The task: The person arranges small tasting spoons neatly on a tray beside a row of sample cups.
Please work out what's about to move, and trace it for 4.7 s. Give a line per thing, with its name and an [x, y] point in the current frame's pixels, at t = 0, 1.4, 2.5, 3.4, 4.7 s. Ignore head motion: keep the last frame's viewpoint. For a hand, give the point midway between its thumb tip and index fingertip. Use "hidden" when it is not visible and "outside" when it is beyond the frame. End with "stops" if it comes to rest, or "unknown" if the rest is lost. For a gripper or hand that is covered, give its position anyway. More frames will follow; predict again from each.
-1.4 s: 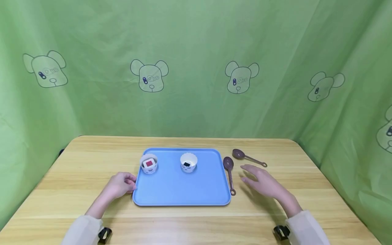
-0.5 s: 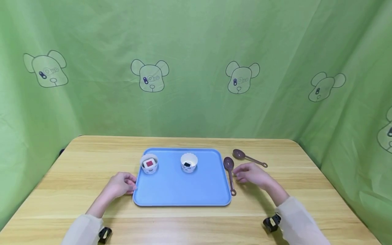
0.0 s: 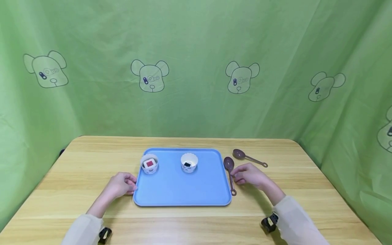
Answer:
brown plastic spoon: [230, 174] [231, 172] [220, 161] [210, 157] [197, 157]
right hand: [242, 175] [241, 171] [231, 161] [222, 157] [208, 156]

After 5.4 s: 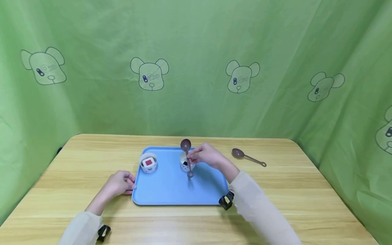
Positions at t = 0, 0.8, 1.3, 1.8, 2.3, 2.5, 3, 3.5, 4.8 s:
brown plastic spoon: [188, 157] [175, 162] [171, 165] [168, 169] stops
right hand: [199, 156] [186, 161] [182, 165] [179, 169] [178, 172] [178, 172] [180, 170] [184, 165] [212, 149]

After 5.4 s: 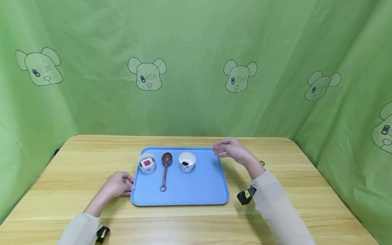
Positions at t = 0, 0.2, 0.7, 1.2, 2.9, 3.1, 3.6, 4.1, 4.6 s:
right hand: [224, 147] [228, 147] [238, 148] [244, 148] [256, 151] [256, 151] [255, 154] stops

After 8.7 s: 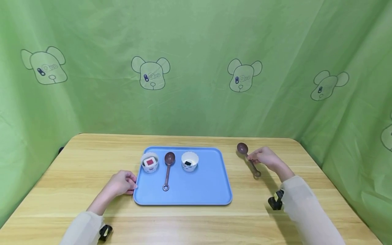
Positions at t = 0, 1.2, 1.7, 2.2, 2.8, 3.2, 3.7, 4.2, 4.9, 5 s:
brown plastic spoon: [248, 159] [243, 158] [240, 158] [235, 158] [231, 159] [228, 160] [225, 161] [220, 164] [211, 168] [209, 168]
right hand: [257, 157] [253, 155] [250, 156] [246, 156] [242, 158] [239, 158] [236, 159] [232, 162] [222, 165] [220, 166]

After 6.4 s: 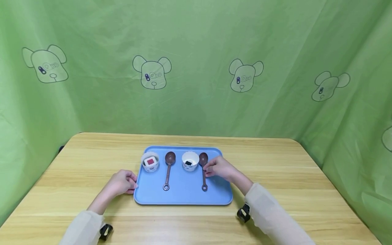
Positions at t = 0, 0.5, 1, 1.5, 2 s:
right hand: [215, 169] [215, 169] [217, 169] [222, 166] [229, 164]

